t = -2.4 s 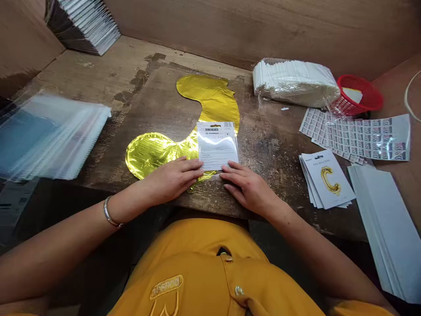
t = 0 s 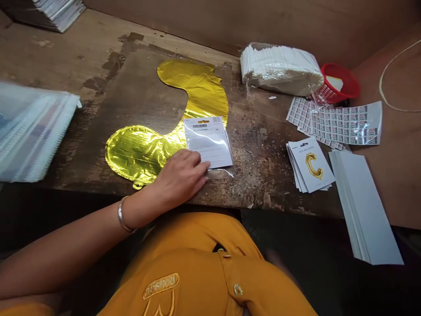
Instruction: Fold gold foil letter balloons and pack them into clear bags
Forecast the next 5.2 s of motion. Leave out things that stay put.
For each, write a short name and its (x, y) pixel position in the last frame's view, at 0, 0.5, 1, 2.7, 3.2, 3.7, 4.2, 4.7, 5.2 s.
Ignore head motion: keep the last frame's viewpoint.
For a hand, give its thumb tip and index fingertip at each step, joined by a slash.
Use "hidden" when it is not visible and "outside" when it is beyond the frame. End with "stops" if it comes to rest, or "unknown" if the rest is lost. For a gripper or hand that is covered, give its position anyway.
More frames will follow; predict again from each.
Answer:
white balloon package in clear bag: (208, 143) (206, 144) (202, 142) outside hidden hidden hidden hidden hidden
gold foil letter C balloon: (206, 105) (206, 105) (206, 105) (206, 105) (206, 105) (206, 105) (206, 105) (205, 129) (193, 131)
left hand: (205, 174)/(206, 166) (208, 167)/(206, 171) (189, 154)/(186, 127) outside (147, 166)/(151, 153) (145, 168)/(149, 158) (146, 170)/(147, 157) (147, 171)/(149, 158) (135, 131)/(132, 132)
right hand: (251, 243)/(260, 254) (225, 173)/(226, 166) (219, 160)/(225, 162) (187, 150)/(179, 149) (204, 144)/(197, 135) (228, 161)/(221, 152) (220, 171)/(209, 161) (227, 170)/(214, 158) (201, 156)/(192, 148)

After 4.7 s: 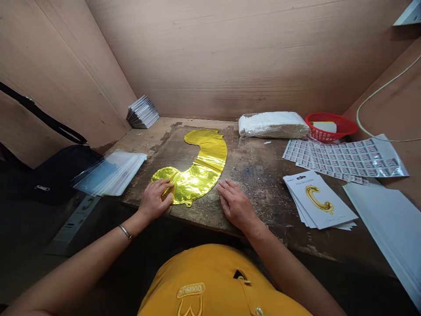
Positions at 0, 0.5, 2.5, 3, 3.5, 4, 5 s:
gold foil letter C balloon: (207, 167) (207, 172) (202, 176) (215, 169) (213, 169) (209, 164) (206, 163)
left hand: (170, 194)/(173, 187) (169, 170)/(168, 171) (197, 192)/(202, 192) (192, 185)/(197, 183) (186, 173)/(194, 167) (189, 175)/(191, 164) (199, 191)/(205, 181)
right hand: (222, 196)/(213, 186) (205, 185)/(200, 180) (210, 169)/(209, 172) (212, 152)/(215, 155) (209, 152)/(212, 156) (201, 170)/(199, 163) (207, 184)/(207, 171)

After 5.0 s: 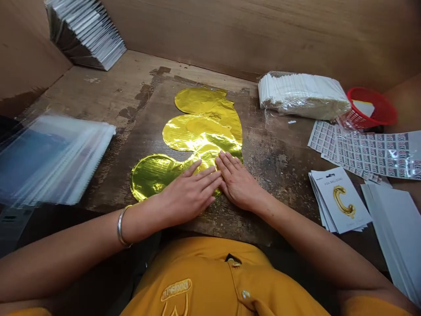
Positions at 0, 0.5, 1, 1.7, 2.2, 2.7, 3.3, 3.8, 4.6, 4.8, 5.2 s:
gold foil letter C balloon: (210, 143) (212, 149) (211, 147) (210, 143) (208, 137) (216, 167) (217, 159) (207, 174) (203, 169) (204, 161) (201, 161)
left hand: (211, 194)/(218, 178) (210, 205)/(218, 186) (212, 206)/(218, 185) (178, 132)/(165, 122) (185, 101)/(180, 103) (206, 204)/(207, 209) (207, 186)/(204, 195) (197, 219)/(207, 205) (189, 169)/(202, 163) (186, 164)/(172, 142) (185, 172)/(189, 166)
right hand: (218, 179)/(216, 159) (237, 212)/(238, 185) (236, 201)/(231, 174) (212, 199)/(210, 172) (217, 198)/(216, 168) (258, 200)/(262, 170) (239, 178)/(227, 174) (231, 202)/(221, 197) (229, 186)/(227, 190) (228, 172)/(230, 181) (226, 167)/(231, 176)

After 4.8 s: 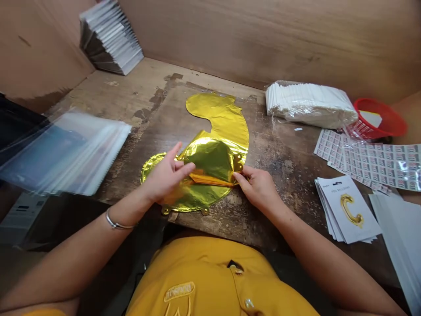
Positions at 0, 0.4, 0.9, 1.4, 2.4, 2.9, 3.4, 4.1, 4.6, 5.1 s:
gold foil letter C balloon: (212, 162) (209, 161) (216, 158) (210, 156) (219, 166) (219, 170) (220, 166) (219, 169) (213, 168) (222, 170)
left hand: (196, 163)/(182, 142) (193, 171)/(197, 166) (215, 173)/(216, 153) (199, 145)/(199, 128) (211, 189)/(211, 187) (201, 177)/(197, 180) (200, 170)/(202, 171) (205, 175)/(212, 170) (191, 171)/(200, 161) (209, 185)/(208, 189)
right hand: (235, 174)/(236, 182) (233, 168)/(237, 178) (224, 172)/(224, 156) (210, 186)/(214, 161) (226, 193)/(216, 181) (232, 186)/(229, 183) (233, 169)/(238, 181) (235, 171)/(237, 173) (226, 173)/(225, 156) (225, 183)/(220, 167)

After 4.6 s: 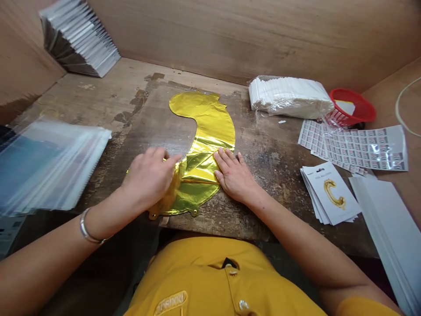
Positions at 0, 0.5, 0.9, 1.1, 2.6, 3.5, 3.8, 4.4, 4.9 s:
gold foil letter C balloon: (203, 167) (210, 168) (214, 182) (213, 185) (213, 178) (396, 196) outside (377, 218) outside
white folding card printed with gold C: (332, 192) (332, 192) (332, 192) (332, 192) (332, 192) (332, 192) (334, 194) (338, 198) (369, 196)
left hand: (180, 172)/(188, 161) (199, 184)/(198, 189) (199, 188)/(213, 183) (192, 191)/(210, 183) (203, 187)/(212, 181) (292, 181)/(310, 170) unknown
right hand: (216, 171)/(214, 154) (215, 181)/(208, 166) (229, 192)/(216, 185) (227, 196)/(212, 190) (220, 191)/(214, 176) (415, 218)/(399, 210) outside (385, 230)/(381, 225) outside

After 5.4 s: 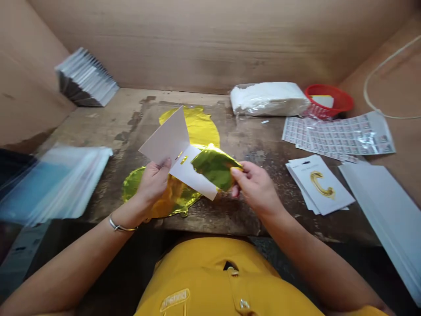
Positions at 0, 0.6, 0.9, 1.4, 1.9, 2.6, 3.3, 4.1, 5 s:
white folding card printed with gold C: (180, 156) (194, 173) (194, 173) (195, 172) (190, 166) (180, 171) (201, 169) (254, 158) (250, 165)
clear plastic bag: hidden hidden hidden hidden hidden (23, 191) outside (196, 162) (199, 161)
left hand: (175, 156)/(179, 156) (188, 190)/(190, 168) (185, 169)/(183, 159) (188, 165)/(186, 159) (177, 169)/(182, 165) (177, 181)/(179, 173) outside (200, 179)/(202, 160) (206, 172)/(209, 155)
right hand: (232, 169)/(232, 172) (211, 167)/(208, 163) (205, 180)/(206, 178) (209, 179)/(217, 165) (209, 182)/(202, 169) (185, 175)/(192, 166) (204, 175)/(208, 173) (254, 164)/(255, 160) (252, 169)/(252, 164)

